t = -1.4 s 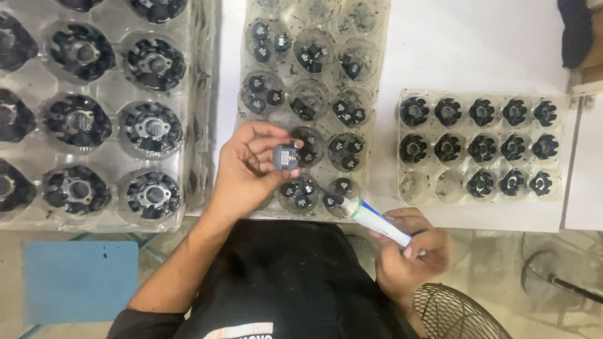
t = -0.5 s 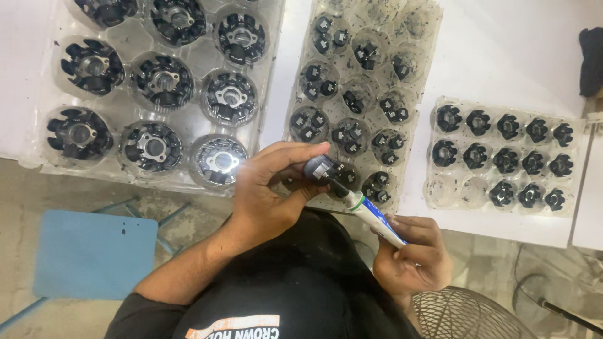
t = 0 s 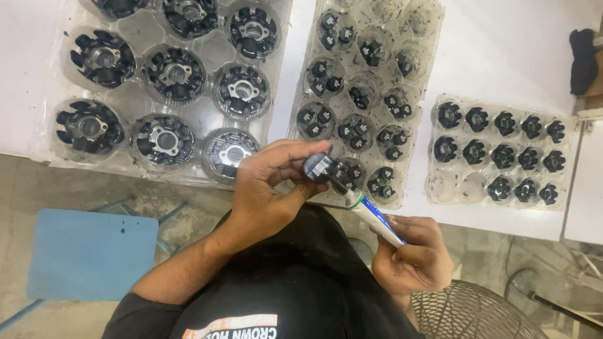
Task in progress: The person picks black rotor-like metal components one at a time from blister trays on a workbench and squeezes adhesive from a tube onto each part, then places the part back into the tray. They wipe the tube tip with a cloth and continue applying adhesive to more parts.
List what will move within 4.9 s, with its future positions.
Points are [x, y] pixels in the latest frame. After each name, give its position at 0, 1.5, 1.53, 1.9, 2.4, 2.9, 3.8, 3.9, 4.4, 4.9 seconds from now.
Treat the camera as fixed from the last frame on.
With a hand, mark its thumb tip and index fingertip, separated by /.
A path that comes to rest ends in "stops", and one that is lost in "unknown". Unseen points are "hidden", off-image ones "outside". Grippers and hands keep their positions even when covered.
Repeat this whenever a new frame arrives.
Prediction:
white and blue adhesive tube: [371, 216] [353, 214] [353, 213] [368, 214] [428, 226] [443, 213] [460, 210] [455, 205] [422, 216] [417, 219]
small black coil component: [318, 168] [299, 182] [299, 181] [302, 173] [337, 107] [342, 92] [363, 88] stops
small black coil component: hidden hidden hidden hidden hidden hidden [331, 89] [347, 104] [376, 160] [379, 163]
left hand: [319, 184]/[328, 146] [293, 191]/[308, 168] [292, 190]/[307, 168] [299, 189]/[306, 162] [334, 120]/[327, 100] [335, 98]/[335, 81] [337, 98]/[337, 85] [347, 116]/[351, 94] [384, 179]/[391, 141] [375, 174]/[389, 144]
right hand: [383, 230]/[402, 248] [360, 216]/[378, 253] [359, 216]/[377, 252] [372, 223]/[393, 251] [425, 233]/[446, 259] [441, 221]/[461, 245] [452, 218]/[476, 232] [450, 217]/[470, 230] [419, 223]/[454, 241] [416, 219]/[446, 249]

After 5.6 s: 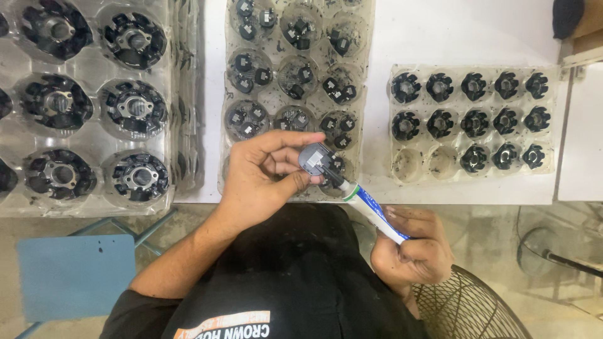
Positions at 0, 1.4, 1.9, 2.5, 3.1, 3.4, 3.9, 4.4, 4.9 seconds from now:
white and blue adhesive tube: [372, 210] [381, 207] [379, 205] [414, 190] [412, 192] [410, 192] [387, 195] [376, 208] [375, 206]
small black coil component: [316, 159] [331, 172] [328, 167] [288, 69] [292, 74] stops
small black coil component: [296, 91] [296, 91] [296, 91] [296, 91] [298, 106] [299, 113] [301, 123] [312, 162] [318, 159]
left hand: [310, 175]/[320, 137] [320, 184]/[330, 156] [317, 174]/[334, 156] [289, 80]/[285, 59] [292, 85]/[289, 71] [298, 92]/[292, 77] [301, 139]/[288, 118] [313, 172]/[315, 139] [313, 172]/[321, 136]
right hand: [381, 214]/[403, 244] [390, 206]/[410, 243] [390, 207]/[408, 241] [413, 199]/[437, 235] [411, 202]/[439, 232] [407, 202]/[436, 226] [386, 205]/[421, 219] [376, 208]/[410, 234] [388, 208]/[411, 239]

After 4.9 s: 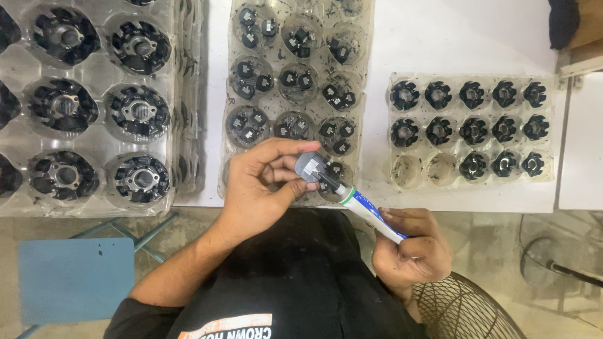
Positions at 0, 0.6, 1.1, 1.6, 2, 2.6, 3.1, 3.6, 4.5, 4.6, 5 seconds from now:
white and blue adhesive tube: [368, 213] [369, 213] [383, 214] [377, 211] [372, 213] [404, 206] [404, 197] [404, 194] [364, 202] [366, 208] [362, 213]
small black coil component: [312, 167] [311, 164] [323, 175] [327, 179] [326, 180] [287, 98] [288, 95] stops
small black coil component: [304, 36] [304, 36] [304, 36] [304, 36] [304, 36] [304, 36] [304, 36] [304, 63] [302, 152] [297, 157] [292, 169]
left hand: [307, 179]/[315, 145] [308, 179]/[314, 142] [318, 189]/[325, 158] [315, 189]/[326, 163] [315, 186]/[328, 163] [288, 106]/[273, 94] [296, 103]/[276, 98] [298, 40]/[294, 31] [300, 169]/[303, 137] [300, 172]/[303, 137] [297, 183]/[302, 147]
right hand: [381, 215]/[403, 246] [384, 217]/[403, 247] [386, 213]/[414, 242] [383, 216]/[405, 246] [384, 220]/[403, 249] [401, 212]/[430, 242] [405, 206]/[429, 232] [404, 203]/[423, 228] [367, 203]/[399, 228] [367, 205]/[402, 229] [370, 211]/[395, 242]

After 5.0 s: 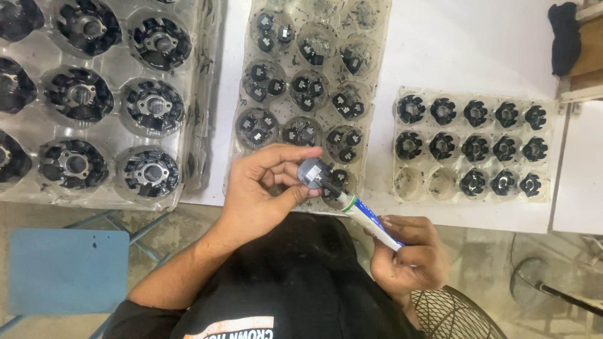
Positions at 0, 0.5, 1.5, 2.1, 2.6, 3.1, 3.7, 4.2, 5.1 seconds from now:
white and blue adhesive tube: [369, 221] [370, 221] [379, 219] [408, 212] [404, 208] [396, 186] [333, 172] [251, 202] [168, 202]
small black coil component: [314, 172] [315, 172] [333, 183] [310, 112] [309, 44] [316, 43] stops
left hand: [309, 187]/[317, 152] [312, 188]/[318, 151] [322, 195]/[330, 168] [309, 128]/[304, 104] [312, 53]/[302, 36] [319, 54]/[307, 36] [249, 174]/[245, 166] [231, 193]/[230, 180] [181, 210]/[178, 196]
right hand: [377, 220]/[401, 252] [377, 226]/[402, 251] [383, 227]/[408, 251] [404, 214]/[429, 246] [405, 215]/[427, 240] [398, 193]/[424, 217] [338, 176]/[369, 191] [259, 209]/[288, 222] [179, 206]/[205, 217]

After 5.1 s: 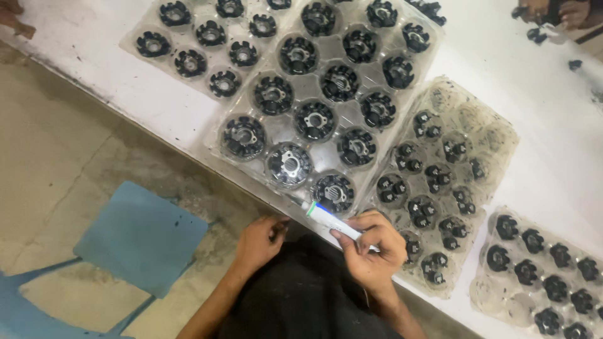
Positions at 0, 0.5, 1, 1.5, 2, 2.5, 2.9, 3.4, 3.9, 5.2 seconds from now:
white and blue adhesive tube: [334, 223] [369, 184] [265, 154] [239, 140] [199, 143] [206, 167] [201, 170] [168, 165] [141, 146] [91, 85]
stained orange cloth: [13, 19] [13, 19] [13, 19] [13, 19] [13, 19] [13, 19] [13, 19] hidden hidden [76, 58]
left hand: [284, 229]/[286, 217] [236, 194]/[224, 192] [211, 120]/[221, 107] [214, 115]/[219, 107] [209, 110]/[211, 102] [193, 124]/[196, 119] [163, 127]/[169, 117] unknown
right hand: [340, 230]/[364, 248] [372, 191]/[397, 210] [266, 161]/[284, 177] [238, 148]/[254, 162] [202, 150]/[215, 165] [202, 173]/[207, 185] [197, 174]/[203, 190] [167, 170]/[172, 184] [142, 152]/[151, 162] [96, 94]/[112, 102]

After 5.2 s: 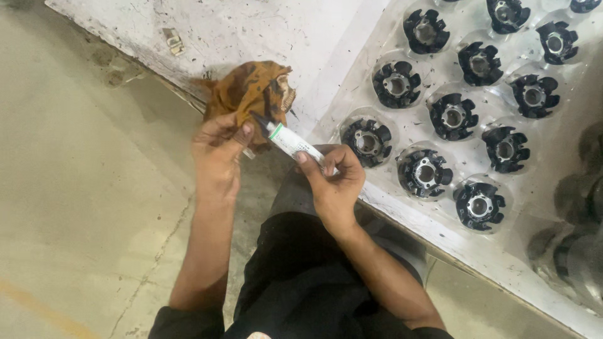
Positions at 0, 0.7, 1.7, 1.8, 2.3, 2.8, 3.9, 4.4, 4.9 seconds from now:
white and blue adhesive tube: [297, 147] [292, 168] [322, 186] [319, 188] [303, 200] [300, 199] [319, 239] stops
stained orange cloth: [251, 99] [255, 117] [270, 158] [277, 159] [291, 165] [297, 159] [329, 182] stops
left hand: [248, 127]/[241, 113] [254, 152]/[251, 143] [278, 200]/[267, 193] [283, 200]/[271, 194] [284, 197]/[278, 189] [281, 194]/[270, 182] [307, 201]/[304, 191] stops
right hand: [303, 159]/[327, 171] [295, 174]/[296, 161] [329, 188]/[325, 181] [326, 187]/[322, 180] [323, 189]/[317, 182] [327, 201]/[346, 190] [322, 274]/[317, 266] [326, 262]/[320, 262] [337, 253]/[324, 257]

